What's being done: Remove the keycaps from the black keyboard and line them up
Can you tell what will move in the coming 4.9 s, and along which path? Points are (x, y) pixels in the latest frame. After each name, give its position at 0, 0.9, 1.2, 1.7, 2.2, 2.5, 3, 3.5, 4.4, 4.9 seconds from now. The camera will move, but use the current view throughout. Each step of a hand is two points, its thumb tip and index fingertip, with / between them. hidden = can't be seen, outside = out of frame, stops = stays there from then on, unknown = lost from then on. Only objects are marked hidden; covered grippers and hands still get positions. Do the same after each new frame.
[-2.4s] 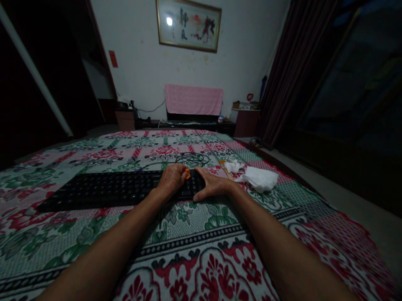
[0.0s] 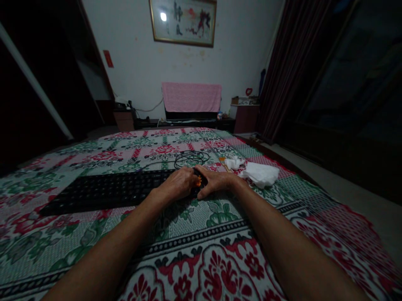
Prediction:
small orange cloth: (199, 181) (195, 186) (189, 187) (182, 185) (180, 184) (191, 182) (188, 175) (176, 172) (174, 170) (170, 169)
left hand: (193, 183)/(194, 188) (190, 189)/(191, 192) (183, 190)/(186, 192) (178, 189)/(180, 188) (175, 188)/(179, 186) (187, 185)/(189, 186) (183, 178)/(186, 178) (173, 175)/(175, 174) (171, 171)/(176, 170) (165, 171)/(169, 168)
right hand: (201, 200)/(192, 176) (202, 200)/(190, 171) (202, 199)/(191, 169) (198, 200)/(192, 167) (195, 201)/(192, 166) (195, 201)/(193, 166) (194, 202)/(193, 166) (186, 183)/(188, 167) (184, 185)/(186, 170) (185, 184)/(186, 169)

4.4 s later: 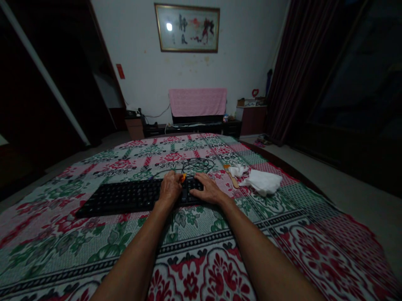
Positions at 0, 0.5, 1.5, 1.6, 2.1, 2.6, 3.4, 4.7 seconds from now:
small orange cloth: (182, 178) (178, 177) (184, 186) (185, 184) (184, 187) (183, 187) (179, 189) (179, 193)
left hand: (179, 179)/(183, 178) (174, 179)/(177, 176) (179, 187)/(183, 188) (180, 186)/(183, 187) (180, 187)/(182, 190) (177, 189)/(182, 188) (172, 191)/(178, 190) (172, 194)/(178, 196)

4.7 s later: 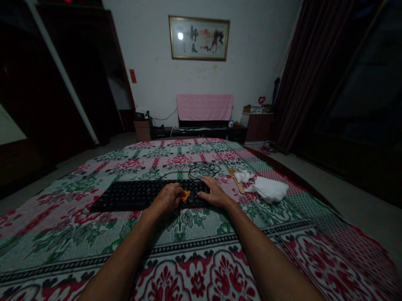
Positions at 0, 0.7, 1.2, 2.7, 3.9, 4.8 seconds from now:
right hand: (199, 194)/(199, 181) (199, 194)/(199, 180) (199, 194)/(199, 181) (199, 194)/(199, 180) (194, 212)/(193, 185) (188, 212)/(187, 178)

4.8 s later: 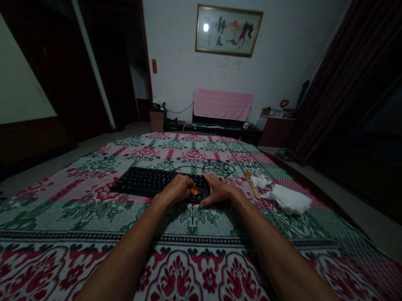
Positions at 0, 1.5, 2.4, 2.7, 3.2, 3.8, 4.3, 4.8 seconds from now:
small orange cloth: (194, 191) (198, 185) (190, 181) (197, 184) (185, 180) (189, 183) (182, 181) (189, 183)
black keyboard: (173, 185) (175, 193) (179, 192) stops
left hand: (189, 189)/(194, 190) (195, 184)/(197, 187) (185, 179)/(188, 180) (194, 183)/(197, 185) (180, 180)/(184, 179) (183, 182)/(186, 186) (178, 181)/(183, 182) (183, 182)/(189, 182)
right hand: (202, 208)/(202, 173) (209, 217)/(206, 180) (211, 217)/(208, 183) (207, 217)/(206, 178) (206, 219)/(207, 179) (206, 218)/(205, 180) (207, 217)/(206, 179) (205, 200)/(202, 178)

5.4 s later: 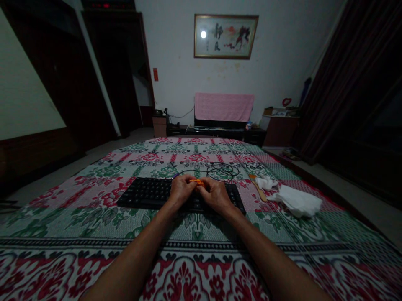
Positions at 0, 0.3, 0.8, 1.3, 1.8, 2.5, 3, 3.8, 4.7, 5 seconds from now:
small orange cloth: (197, 181) (199, 180) (200, 181) (195, 188) (196, 187) (194, 187) (194, 186) (194, 191) (196, 182) (202, 183)
left hand: (195, 183)/(197, 182) (194, 183)/(197, 172) (199, 187)/(201, 177) (190, 184)/(193, 181) (194, 185)/(195, 184) (192, 186)/(193, 183) (190, 183)/(193, 184) (192, 187)/(193, 185) (143, 182)/(138, 181) (141, 182)/(142, 184)
right hand: (200, 187)/(196, 183) (199, 188)/(199, 177) (202, 185)/(197, 180) (201, 184)/(197, 184) (202, 183)/(197, 181) (197, 186)/(195, 184) (198, 186)/(194, 182) (194, 188)/(190, 186) (202, 185)/(197, 182) (208, 185)/(202, 183)

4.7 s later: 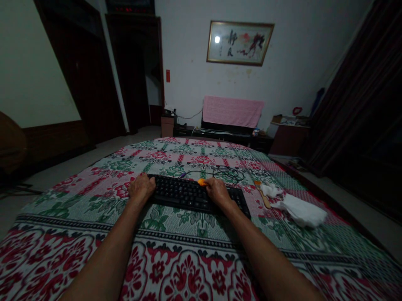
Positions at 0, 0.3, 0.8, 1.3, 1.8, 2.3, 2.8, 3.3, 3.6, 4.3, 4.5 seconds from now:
small orange cloth: (202, 182) (208, 184) (209, 191) (202, 188) (198, 188) (192, 189) (195, 194) (197, 196) (202, 193) (205, 199) (209, 197)
left hand: (153, 178)/(148, 176) (152, 178)/(151, 179) (160, 177)/(161, 183) (152, 178)/(155, 174) (160, 182)/(166, 177) (175, 185)/(178, 183) stops
right hand: (208, 186)/(203, 183) (214, 187)/(208, 184) (216, 194)/(207, 190) (210, 193)/(204, 192) (204, 190)/(199, 190) (199, 190)/(194, 190) (202, 196)/(195, 195) (203, 199)/(198, 199) (209, 195)/(203, 195) (211, 198)/(209, 202) (214, 196)/(211, 200)

